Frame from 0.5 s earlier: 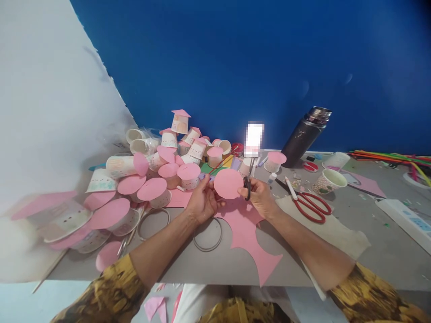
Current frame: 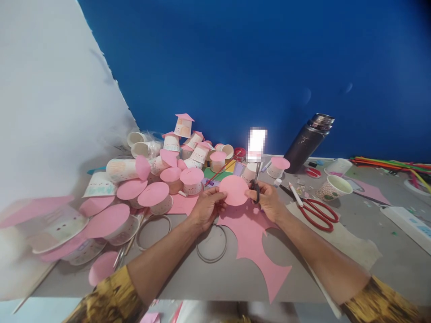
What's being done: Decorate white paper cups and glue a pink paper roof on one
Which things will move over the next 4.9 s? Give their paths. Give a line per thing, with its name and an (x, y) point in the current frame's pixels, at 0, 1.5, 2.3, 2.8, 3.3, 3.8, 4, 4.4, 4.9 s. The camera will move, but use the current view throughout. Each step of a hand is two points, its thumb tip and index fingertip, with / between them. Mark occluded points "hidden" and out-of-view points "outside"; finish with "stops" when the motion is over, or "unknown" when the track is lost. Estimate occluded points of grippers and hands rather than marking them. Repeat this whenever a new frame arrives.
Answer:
pink paper circle: (234, 190) (218, 188) (218, 188) (217, 188) (218, 189) (218, 189) (218, 188) (221, 190) (222, 195)
black-handled scissors: (256, 186) (242, 203) (242, 203) (242, 203) (238, 205) (239, 205) (239, 205) (244, 199) (247, 203)
left hand: (231, 195)/(224, 196) (224, 182)/(218, 178) (225, 182)/(220, 178) (224, 181)/(218, 177) (223, 183)/(216, 178) (224, 184)/(216, 178) (223, 183)/(217, 178) (226, 184)/(221, 179) (228, 191)/(225, 187)
right hand: (243, 192)/(247, 193) (240, 204)/(241, 223) (237, 206)/(246, 224) (240, 204)/(241, 221) (235, 208)/(237, 225) (236, 207)/(239, 226) (236, 208)/(241, 225) (242, 200)/(244, 219) (249, 207)/(246, 223)

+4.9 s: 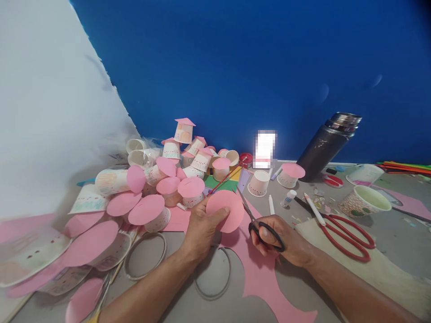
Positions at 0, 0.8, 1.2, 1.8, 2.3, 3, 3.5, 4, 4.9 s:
pink paper circle: (225, 211) (226, 212) (227, 215) (228, 219) (227, 219) (227, 218) (226, 217) (238, 235) (240, 218)
black-handled scissors: (255, 223) (255, 223) (257, 222) (257, 224) (257, 224) (256, 224) (256, 225) (263, 211) (265, 213)
left hand: (232, 207)/(229, 201) (232, 208)/(229, 203) (233, 208)/(231, 201) (236, 213)/(234, 203) (234, 215)/(235, 204) (235, 214)/(234, 206) (234, 215)/(235, 208) (245, 233)/(241, 229) (244, 214)/(241, 213)
right hand: (258, 231)/(255, 248) (255, 231)/(258, 248) (258, 229)/(258, 246) (260, 234)/(262, 249) (256, 235)/(266, 249) (254, 236)/(266, 250) (250, 240)/(266, 249) (251, 227)/(253, 225) (248, 226)/(262, 230)

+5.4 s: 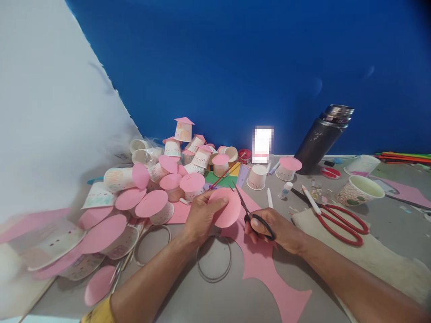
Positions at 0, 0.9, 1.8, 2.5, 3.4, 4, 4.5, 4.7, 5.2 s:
pink paper circle: (224, 207) (229, 210) (234, 204) (223, 199) (223, 201) (223, 202) stops
black-handled scissors: (250, 216) (250, 208) (255, 203) (252, 209) stops
right hand: (250, 220)/(249, 237) (241, 218)/(250, 229) (241, 214)/(253, 221) (250, 213)/(251, 230) (249, 218)/(258, 237) stops

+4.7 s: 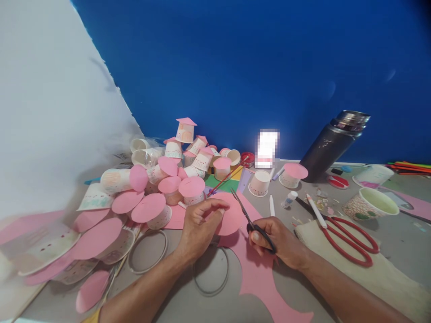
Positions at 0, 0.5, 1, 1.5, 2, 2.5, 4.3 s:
left hand: (222, 209)/(229, 209) (221, 210)/(228, 209) (222, 210)/(228, 210) (222, 210)/(228, 209) (221, 210)/(228, 209) (221, 206)/(225, 199) unknown

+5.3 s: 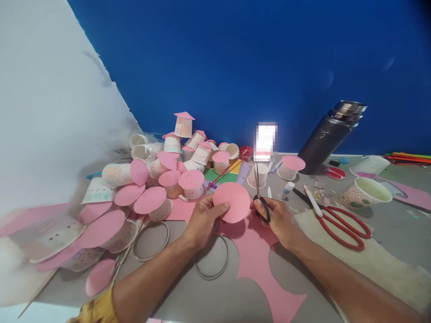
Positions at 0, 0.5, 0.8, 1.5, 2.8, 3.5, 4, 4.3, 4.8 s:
pink paper circle: (232, 202) (235, 211) (235, 203) (230, 202) (244, 210) (244, 212) (243, 217) stops
black-handled scissors: (259, 196) (254, 231) (251, 226) (244, 226) (248, 231) stops
left hand: (234, 204)/(232, 204) (237, 214)/(240, 214) (235, 205)/(236, 203) (234, 204)/(231, 201) (243, 211)/(241, 218) (244, 212)/(240, 222) (239, 213)/(232, 226) stops
right hand: (248, 203)/(254, 217) (242, 237)/(244, 238) (243, 220)/(241, 220) (249, 216)/(249, 218) (249, 212)/(249, 212) (247, 209)/(253, 220) (243, 218)/(251, 223) (239, 225)/(245, 230) (241, 221)/(251, 229)

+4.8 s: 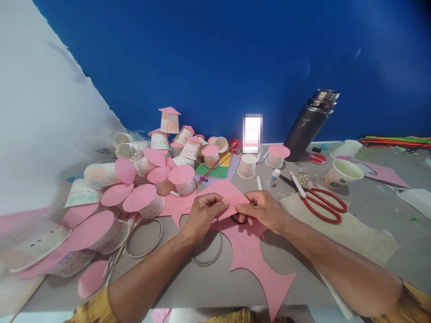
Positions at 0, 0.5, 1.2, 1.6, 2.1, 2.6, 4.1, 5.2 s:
pink paper circle: (233, 205) (230, 207) (231, 205) (235, 203) (228, 197) (230, 195) (206, 183) (208, 182)
black-handled scissors: (236, 218) (236, 218) (236, 218) (236, 218) (236, 218) (236, 218) (240, 198) (230, 212)
left hand: (230, 201)/(223, 213) (231, 200)/(224, 210) (231, 198)/(225, 206) (235, 204)/(227, 211) (229, 197)/(219, 202) (233, 199)/(234, 200) (204, 187)/(199, 189) (209, 185)/(205, 181)
right hand: (231, 208)/(241, 215) (228, 215)/(237, 217) (235, 210)/(240, 220) (244, 204)/(245, 210) (236, 208)/(235, 189) (239, 199)/(238, 197) (240, 198)/(240, 200) (224, 222)/(244, 222)

